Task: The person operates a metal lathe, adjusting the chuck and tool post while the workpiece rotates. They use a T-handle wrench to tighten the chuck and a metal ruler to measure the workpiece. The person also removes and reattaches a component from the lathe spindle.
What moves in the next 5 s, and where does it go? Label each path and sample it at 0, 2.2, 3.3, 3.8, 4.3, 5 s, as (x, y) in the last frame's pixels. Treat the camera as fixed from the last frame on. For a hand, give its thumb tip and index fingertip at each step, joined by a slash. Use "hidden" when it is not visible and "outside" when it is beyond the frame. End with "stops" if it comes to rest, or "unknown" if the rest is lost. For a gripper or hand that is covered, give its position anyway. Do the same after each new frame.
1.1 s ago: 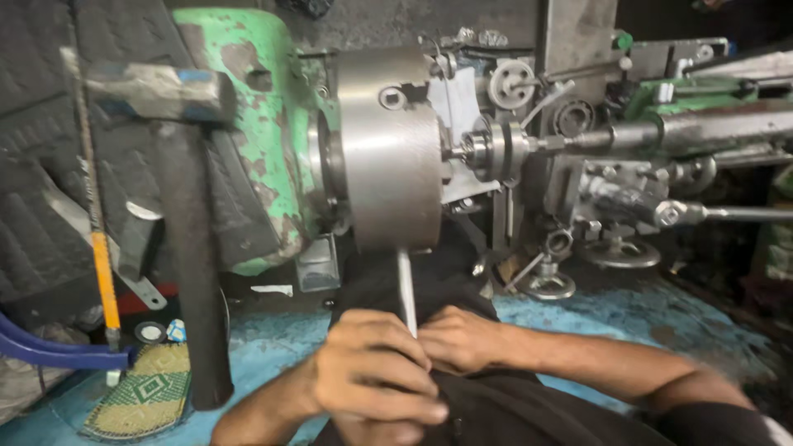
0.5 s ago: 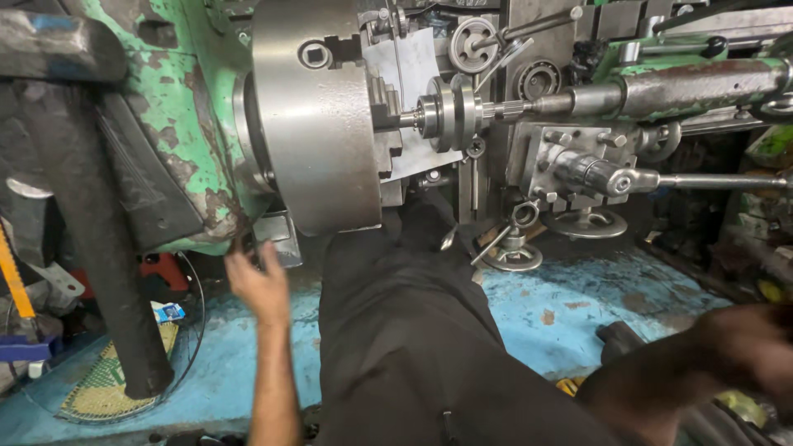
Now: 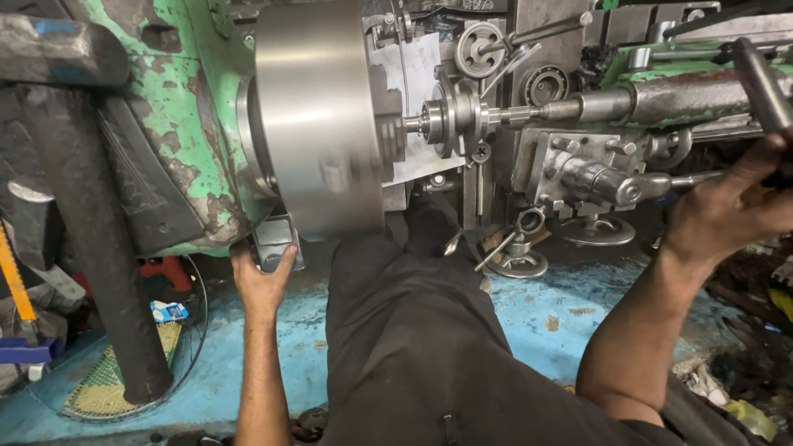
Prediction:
T-handle chuck key: (762, 89) (708, 156) hidden hidden (726, 149) (506, 286)
round steel lathe chuck: (322, 118) (326, 120) (322, 117) (322, 118) (308, 109) (330, 131)
left hand: (294, 249)/(246, 230) (266, 53)/(281, 15) (261, 58)/(278, 8) (260, 58)/(278, 9) (271, 139)/(256, 90) (298, 151)/(279, 129)
right hand: (769, 150)/(765, 142) (722, 201)/(716, 194) unknown

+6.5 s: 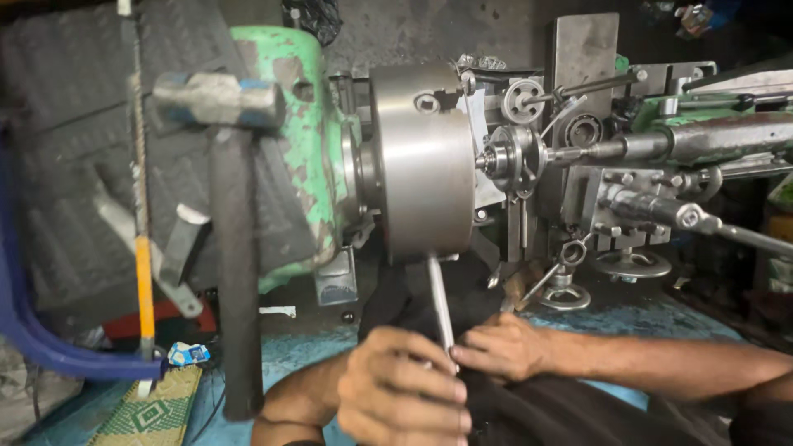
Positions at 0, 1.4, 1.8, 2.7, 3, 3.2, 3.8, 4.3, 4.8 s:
T-handle chuck key: (441, 310) (776, 163) (785, 153) (774, 259) outside (631, 399) (405, 300) (377, 247) (382, 257)
left hand: (421, 440)/(446, 423) (322, 276)/(297, 262) (322, 277)/(296, 264) (355, 273)/(307, 258) (359, 269)/(315, 260) (435, 321)/(433, 282) (396, 298)/(390, 292) (359, 242)/(349, 235) (478, 251)/(469, 235)
right hand: (481, 368)/(457, 347) (765, 170)/(776, 176) (755, 176)/(772, 173) (693, 261)/(708, 262) (693, 288)/(720, 288) (584, 369)/(573, 348) outside outside outside

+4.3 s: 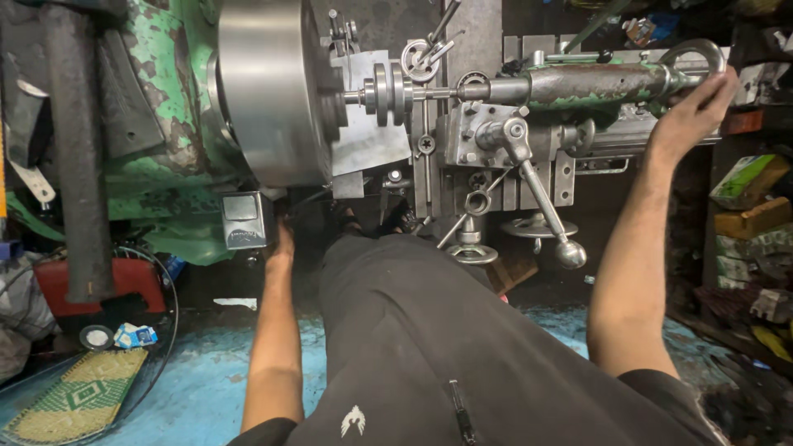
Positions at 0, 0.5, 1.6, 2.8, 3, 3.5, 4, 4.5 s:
white paper sheet: (368, 118) (368, 118) (383, 120) (381, 125) (381, 124) (386, 114) (386, 110) (382, 107)
left hand: (288, 207)/(282, 203) (385, 205)/(387, 197) (395, 151)/(404, 168) (377, 198)/(391, 195) (393, 159)/(405, 165) (410, 149)/(416, 155) (418, 159)/(408, 172) (354, 229)/(343, 237)
right hand: (729, 68)/(727, 52) (734, 39)/(714, 31) (727, 46)/(717, 37) (712, 55)/(748, 20) (704, 61)/(744, 21) (702, 63)/(743, 27) (555, 49)/(551, 36) (438, 80)/(408, 44)

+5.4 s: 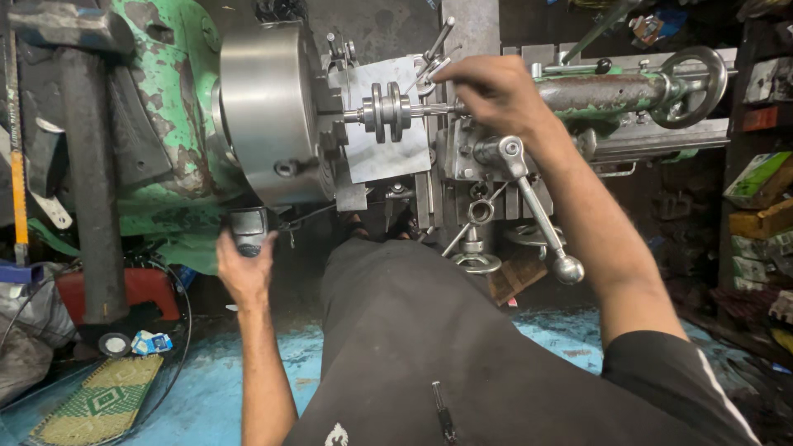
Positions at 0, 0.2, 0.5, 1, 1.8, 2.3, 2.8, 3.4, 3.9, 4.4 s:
left hand: (273, 233)/(225, 225) (254, 229)/(218, 220) (265, 236)/(222, 216) (275, 243)/(232, 216) (277, 234)/(228, 221) (278, 234)/(228, 220) (278, 233)/(229, 221) (282, 230)/(230, 224) (256, 232)/(219, 217) (291, 237)/(253, 217)
right hand: (461, 79)/(439, 75) (523, 58)/(506, 54) (553, 42)/(538, 33) (535, 49)/(521, 41) stops

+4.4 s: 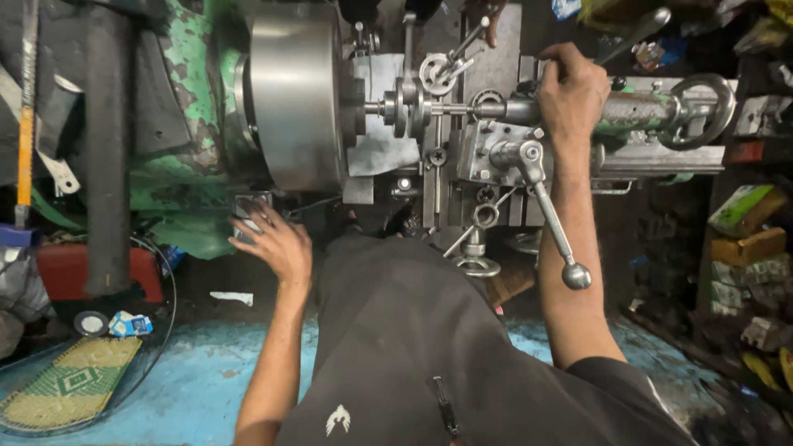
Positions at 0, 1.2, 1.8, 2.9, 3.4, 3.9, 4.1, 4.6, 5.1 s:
white paper sheet: (380, 124) (380, 124) (380, 124) (384, 121) (400, 114) (403, 118) (404, 121) (420, 131) (414, 134)
ball-ended tool post lever: (553, 219) (553, 219) (553, 219) (540, 180) (537, 190) (572, 192) (611, 181) hidden hidden
left hand: (293, 226)/(257, 202) (281, 216)/(241, 206) (415, 203)/(408, 169) (373, 167)/(376, 132) (393, 171)/(422, 137) (413, 183)/(412, 143) (412, 182)/(410, 149) (400, 128)/(394, 102) (405, 94)/(406, 95)
right hand: (555, 62)/(547, 55) (548, 51)/(543, 46) (523, 68)/(506, 49) (502, 226)/(489, 202) (470, 226)/(462, 201) (540, 208)/(541, 172) (528, 208)/(535, 165) (386, 77)/(390, 69) (362, 79)/(376, 83)

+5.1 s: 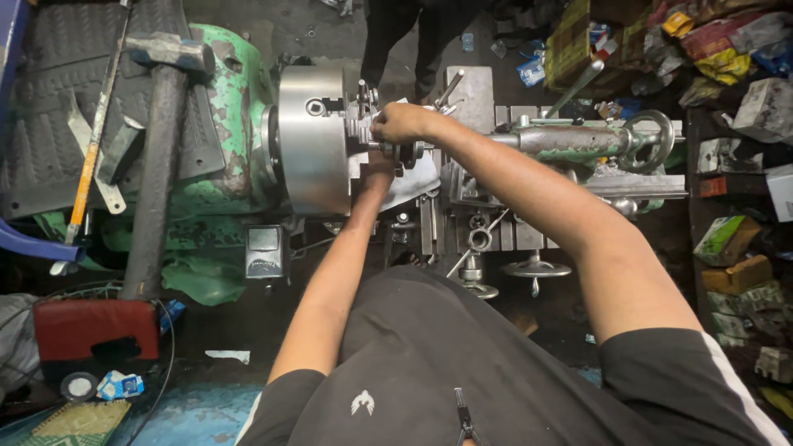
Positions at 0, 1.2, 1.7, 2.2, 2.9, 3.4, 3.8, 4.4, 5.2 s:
white paper sheet: (409, 177) (387, 166) (377, 169) stops
ball-ended tool post lever: hidden (579, 202) (561, 241) (547, 255) (547, 255) (547, 256) (548, 255) (560, 237) (558, 217)
left hand: (400, 143)/(400, 145) (389, 215)/(385, 179) (292, 253)/(262, 239) (284, 266)/(242, 239) (288, 272)/(243, 236) (288, 269)/(248, 258) (297, 265)/(262, 244) (278, 246)/(260, 232) (293, 185)/(295, 189)
right hand: (363, 129)/(375, 133) (515, 159)/(518, 157) (487, 180)/(517, 150) (487, 176)/(516, 154) (487, 176)/(515, 155) (486, 175)/(513, 155) (486, 178)/(513, 156) (485, 174)/(506, 155) (419, 176)/(403, 179)

